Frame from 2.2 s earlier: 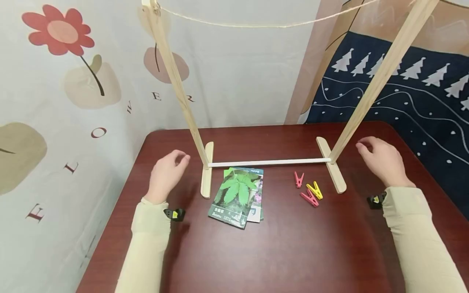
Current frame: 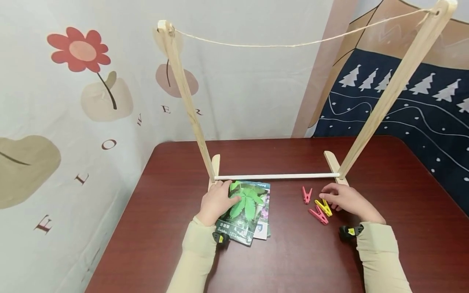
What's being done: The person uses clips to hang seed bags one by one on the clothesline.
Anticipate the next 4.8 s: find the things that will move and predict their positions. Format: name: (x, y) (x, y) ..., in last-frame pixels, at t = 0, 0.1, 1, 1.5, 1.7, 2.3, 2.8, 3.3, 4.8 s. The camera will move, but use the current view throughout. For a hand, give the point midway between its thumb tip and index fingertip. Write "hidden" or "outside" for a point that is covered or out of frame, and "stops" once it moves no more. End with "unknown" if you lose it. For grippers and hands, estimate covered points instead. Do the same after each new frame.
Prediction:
green leaf seed bag: (243, 212) (243, 213) (244, 214) (243, 215) (244, 215) (243, 216) (243, 216) (244, 218) (240, 201)
yellow clip: (324, 208) (324, 208) (325, 208) (326, 209) (324, 209) (323, 205) (323, 203) (324, 198) (323, 190)
left hand: (230, 189) (230, 191) (233, 192) (231, 198) (230, 198) (230, 195) (231, 195) (231, 196) (221, 178)

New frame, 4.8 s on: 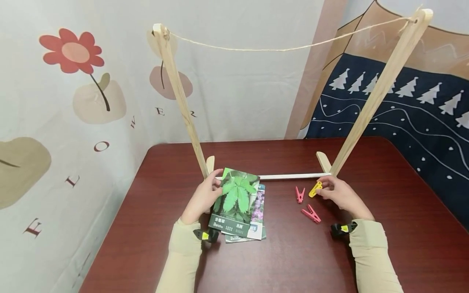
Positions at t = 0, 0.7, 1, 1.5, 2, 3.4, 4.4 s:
green leaf seed bag: (234, 202) (233, 195) (234, 193) (235, 188) (237, 187) (239, 191) (239, 193)
purple flower seed bag: (258, 212) (255, 207) (253, 208) (247, 212) (246, 215) (256, 217) (252, 214)
left hand: (216, 179) (212, 179) (212, 178) (212, 177) (216, 187) (224, 192) (226, 201)

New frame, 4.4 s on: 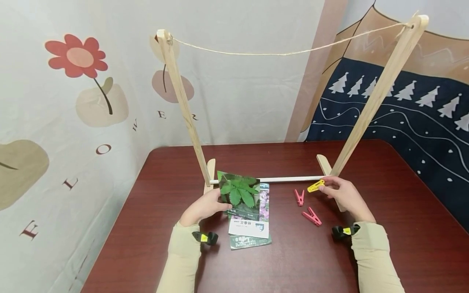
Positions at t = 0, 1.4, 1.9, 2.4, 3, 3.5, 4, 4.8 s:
green leaf seed bag: (240, 195) (242, 187) (243, 178) (245, 169) (239, 161) (239, 157) (239, 156) (237, 147)
yellow clip: (317, 186) (319, 180) (319, 173) (321, 169) (325, 166) (325, 161) (320, 150) (303, 116)
left hand: (227, 203) (224, 201) (221, 196) (221, 186) (218, 182) (218, 179) (218, 177) (214, 166)
right hand: (314, 184) (319, 179) (320, 173) (324, 170) (329, 168) (329, 162) (324, 150) (306, 113)

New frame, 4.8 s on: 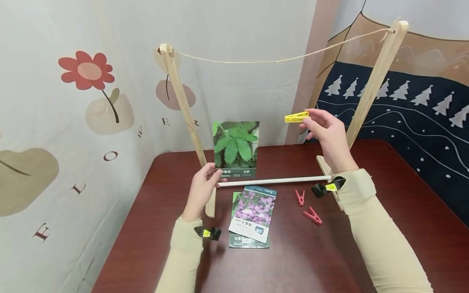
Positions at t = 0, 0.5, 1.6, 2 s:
green leaf seed bag: (236, 150) (228, 137) (224, 117) (221, 113)
yellow clip: (297, 118) (287, 105) (258, 63) (242, 57)
left hand: (214, 168) (210, 160) (205, 144) (202, 138)
right hand: (300, 115) (289, 103) (258, 59) (241, 52)

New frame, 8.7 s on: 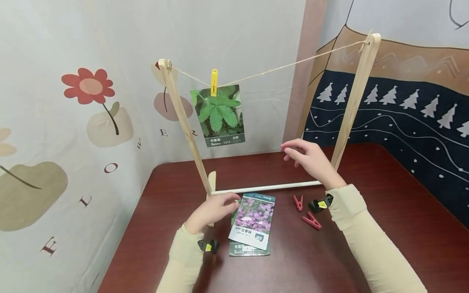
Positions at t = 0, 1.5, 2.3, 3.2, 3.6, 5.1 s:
green leaf seed bag: (245, 248) (245, 248) (245, 248) (245, 248) (245, 248) (235, 244)
left hand: (233, 203) (229, 201) (230, 203) (232, 208) (233, 208) (236, 216)
right hand: (278, 149) (301, 188) (306, 190) (295, 197) (294, 199) (294, 202)

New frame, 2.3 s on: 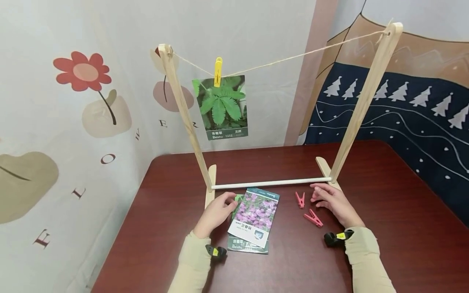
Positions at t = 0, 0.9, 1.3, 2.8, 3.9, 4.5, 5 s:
green leaf seed bag: (243, 245) (243, 245) (243, 245) (235, 241) (232, 242) (229, 235) (240, 204)
left hand: (230, 199) (232, 204) (234, 204) (236, 213) (232, 209) (231, 205) (230, 197)
right hand: (308, 188) (297, 195) stops

